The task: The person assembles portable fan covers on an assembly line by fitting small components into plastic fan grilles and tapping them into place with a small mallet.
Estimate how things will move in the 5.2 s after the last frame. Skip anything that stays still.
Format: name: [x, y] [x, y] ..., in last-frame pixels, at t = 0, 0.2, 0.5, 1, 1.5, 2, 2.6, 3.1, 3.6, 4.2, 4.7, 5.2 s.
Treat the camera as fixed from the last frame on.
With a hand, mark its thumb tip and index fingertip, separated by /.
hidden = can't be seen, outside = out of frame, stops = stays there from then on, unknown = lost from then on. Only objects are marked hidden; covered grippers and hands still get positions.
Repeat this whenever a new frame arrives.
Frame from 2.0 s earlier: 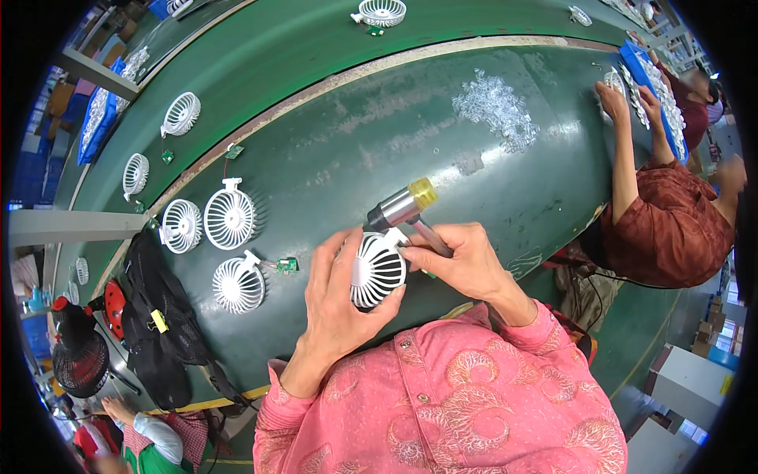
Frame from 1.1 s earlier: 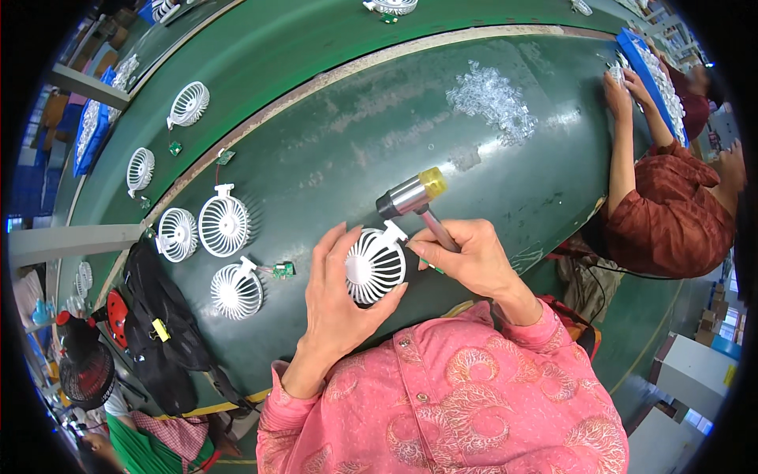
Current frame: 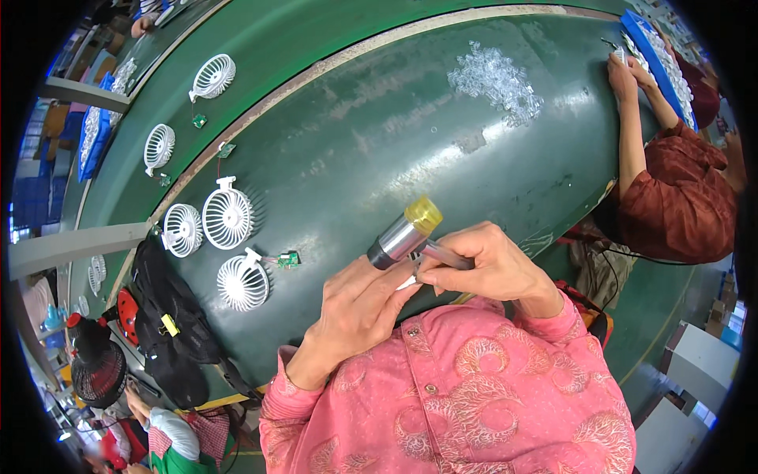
small mallet with yellow and black head: [424, 244] [420, 245] [417, 222] [420, 172] [393, 208] [414, 182] [411, 203] [397, 216] [410, 223] [405, 240] [440, 198] [452, 184]
white fan grille with wired circuit board: [400, 282] [402, 281] [401, 278] [361, 231] [358, 232] [353, 239] [399, 280] [394, 255] [398, 253] [403, 273] [406, 245] [348, 190]
left hand: [411, 285]/[412, 266] [413, 282]/[411, 268] [408, 266]/[403, 252] [367, 208]/[338, 172] [386, 259]/[374, 235] [388, 258]/[355, 223] [400, 316]/[388, 219] [397, 272]/[388, 246] [392, 270]/[389, 254] [403, 276]/[401, 257] [400, 267]/[396, 251] [299, 166]/[300, 171]
right hand: [429, 276]/[429, 276] [429, 278]/[426, 273] [422, 259]/[421, 258] [428, 196]/[425, 175] [422, 218]/[416, 193] [425, 207]/[429, 194] [430, 246]/[417, 247] [401, 258]/[406, 257] [417, 259]/[407, 253] [419, 274]/[423, 262] [441, 243]/[426, 220] [451, 219]/[440, 209]

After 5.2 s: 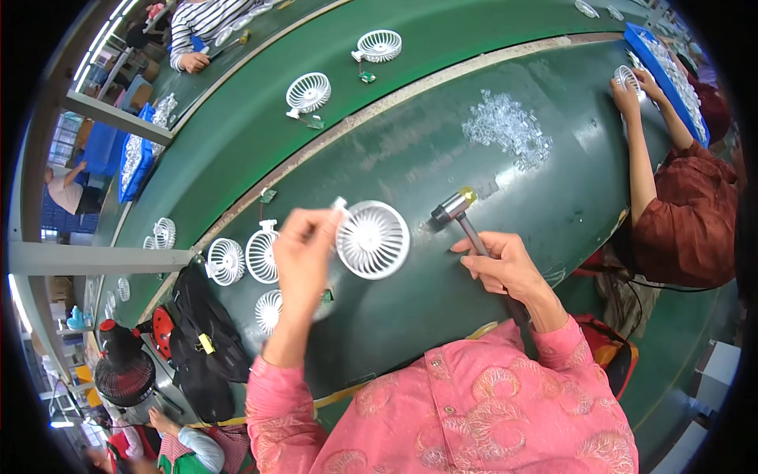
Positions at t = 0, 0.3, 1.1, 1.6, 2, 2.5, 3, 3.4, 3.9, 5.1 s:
small mallet with yellow and black head: [468, 229] [468, 226] [478, 231] [453, 198] [428, 210] [426, 249] [433, 265] [419, 295] [423, 315] [425, 272]
white fan grille with wired circuit board: [372, 239] [254, 128] [303, 100] stops
white fan grille with wired circuit board: [379, 46] [379, 46] [398, 34] [418, 214] [393, 255] [373, 255] [384, 254] [384, 252] [404, 256] [382, 248]
left hand: [332, 215]/[333, 219] [232, 146]/[240, 152] [404, 74]/[401, 78] [439, 298]/[441, 278] [399, 292]/[399, 272] [386, 279]/[390, 266] [390, 280]/[402, 266] [413, 292]/[394, 255] [416, 304]/[357, 259] [391, 282]/[363, 251]
right hand: [467, 261]/[458, 252] [469, 257]/[461, 251] [469, 251]/[460, 250] [448, 217]/[447, 214] [434, 239]/[437, 238] [423, 281]/[425, 276] [433, 299]/[431, 298] [432, 307]/[422, 289] [435, 308]/[423, 278] [422, 298]/[420, 269]

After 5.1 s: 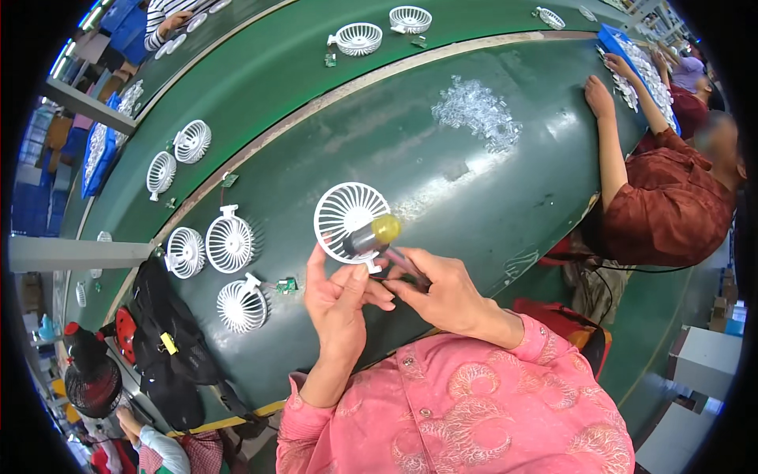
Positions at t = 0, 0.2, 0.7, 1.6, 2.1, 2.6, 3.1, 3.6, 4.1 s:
small mallet with yellow and black head: [394, 255] [387, 269] [393, 276] [415, 198] [462, 182] [489, 134] [447, 173] [420, 207] [420, 202]
white fan grille with wired circuit board: [352, 222] [350, 221] [381, 228] [368, 246] [362, 254] [361, 257] [364, 267] [386, 275] [380, 270]
left hand: [359, 266]/[328, 236] [356, 266]/[319, 236] [378, 274]/[350, 241] [383, 277]/[383, 251] [374, 286]/[375, 260] [374, 282]/[362, 254] [383, 284]/[353, 237] [403, 297]/[375, 245] [399, 288]/[368, 235]
right hand: [393, 282]/[389, 252] [405, 280]/[395, 261] [404, 284]/[397, 269] [423, 218]/[430, 212] [468, 198]/[473, 203] [491, 153]/[498, 152] [437, 210]/[430, 210] [412, 230]/[403, 245] [409, 242]/[396, 241]

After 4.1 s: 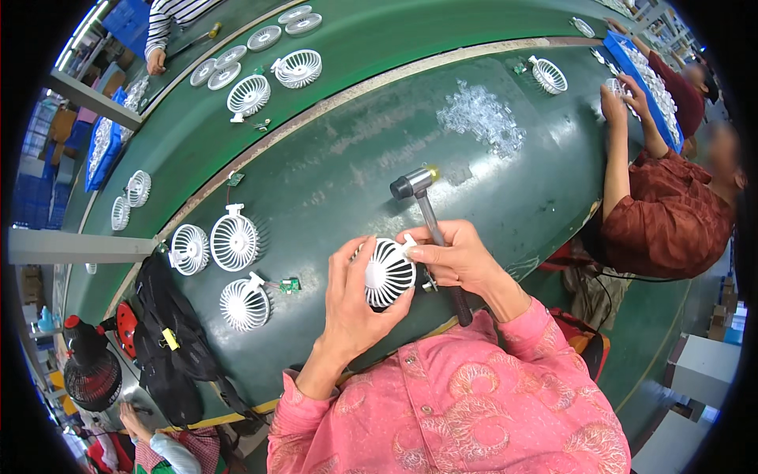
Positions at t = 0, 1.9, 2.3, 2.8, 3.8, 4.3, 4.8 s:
small mallet with yellow and black head: [426, 207] [431, 192] [418, 191] [399, 186] [390, 255] [364, 295] [425, 224]
white fan grille with wired circuit board: [385, 273] [392, 233] [388, 246] [373, 246] [359, 234] [365, 245] [378, 246]
left hand: [403, 290]/[374, 238] [393, 237]/[404, 218] [361, 272]/[373, 259] [379, 273]/[384, 259] [364, 265]/[366, 249] [359, 267]/[372, 279] [363, 275]/[376, 265]
right hand: [415, 246]/[401, 244] [421, 227]/[417, 219] [414, 223]/[408, 227] [394, 219]/[391, 222] [405, 281]/[403, 264] [393, 295]/[381, 282] [413, 247]/[413, 244]

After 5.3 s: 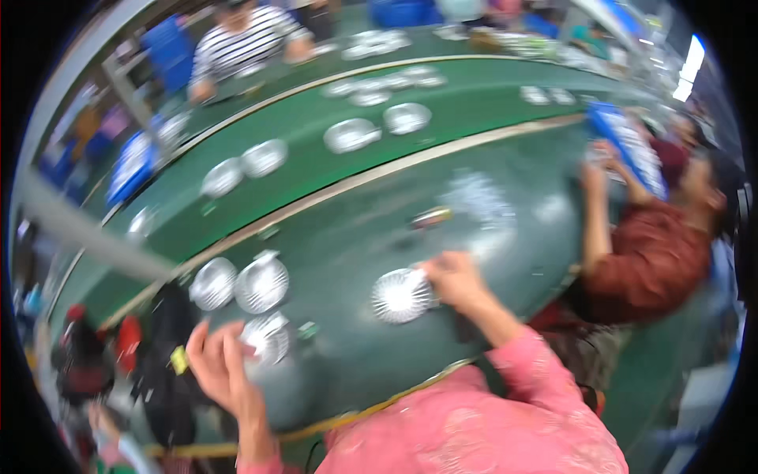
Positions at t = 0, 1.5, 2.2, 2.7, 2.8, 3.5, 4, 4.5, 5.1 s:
small mallet with yellow and black head: [441, 241] [498, 209] [472, 233] [443, 260] [442, 262] [441, 263] [481, 224] [533, 254] [501, 229]
white fan grille with wired circuit board: [402, 295] [399, 303] [398, 305] [410, 316] [411, 316] [408, 311] [349, 199] [291, 149] [291, 149]
white fan grille with wired circuit board: [264, 158] [264, 158] [264, 158] [264, 158] [264, 158] [264, 158] [264, 158] [381, 115] [434, 194]
left hand: [236, 336]/[213, 318] [397, 336]/[402, 320] [417, 322]/[397, 282] [420, 338]/[407, 291] [420, 338]/[408, 291] [421, 331]/[404, 282] [342, 215]/[333, 189] [374, 146]/[373, 125] [451, 203]/[435, 210]
right hand: [425, 265]/[429, 274] [493, 224]/[496, 225] [466, 258]/[467, 256] [435, 280]/[430, 289] [433, 282]/[426, 291] [430, 292]/[420, 291] [461, 243]/[457, 246] [503, 247]/[483, 252] [473, 240]/[465, 234]

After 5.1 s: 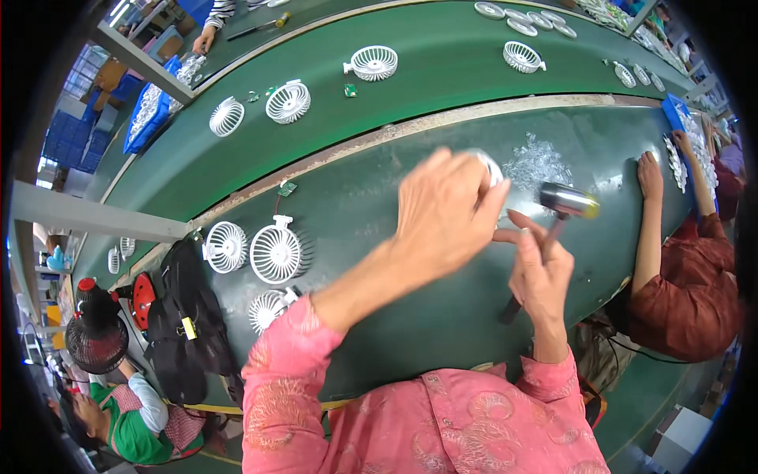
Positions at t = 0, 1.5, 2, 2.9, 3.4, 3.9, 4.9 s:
small mallet with yellow and black head: [555, 228] [460, 303] [426, 335] [421, 364] [421, 354] [417, 351] [448, 298]
white fan grille with wired circuit board: [480, 172] [408, 294] [412, 290] [451, 313] [451, 309] [448, 310] [456, 271]
left hand: [501, 186]/[477, 192] [402, 299]/[413, 294] [423, 324]/[411, 280] [415, 337]/[372, 277] [413, 331]/[397, 283] [414, 330]/[379, 275] [419, 299]/[395, 255]
right hand: [519, 235]/[510, 222] [440, 337]/[432, 326] [439, 344]/[434, 315] [438, 348]/[429, 322] [440, 342]/[432, 321] [435, 342]/[423, 322] [452, 322]/[454, 308]

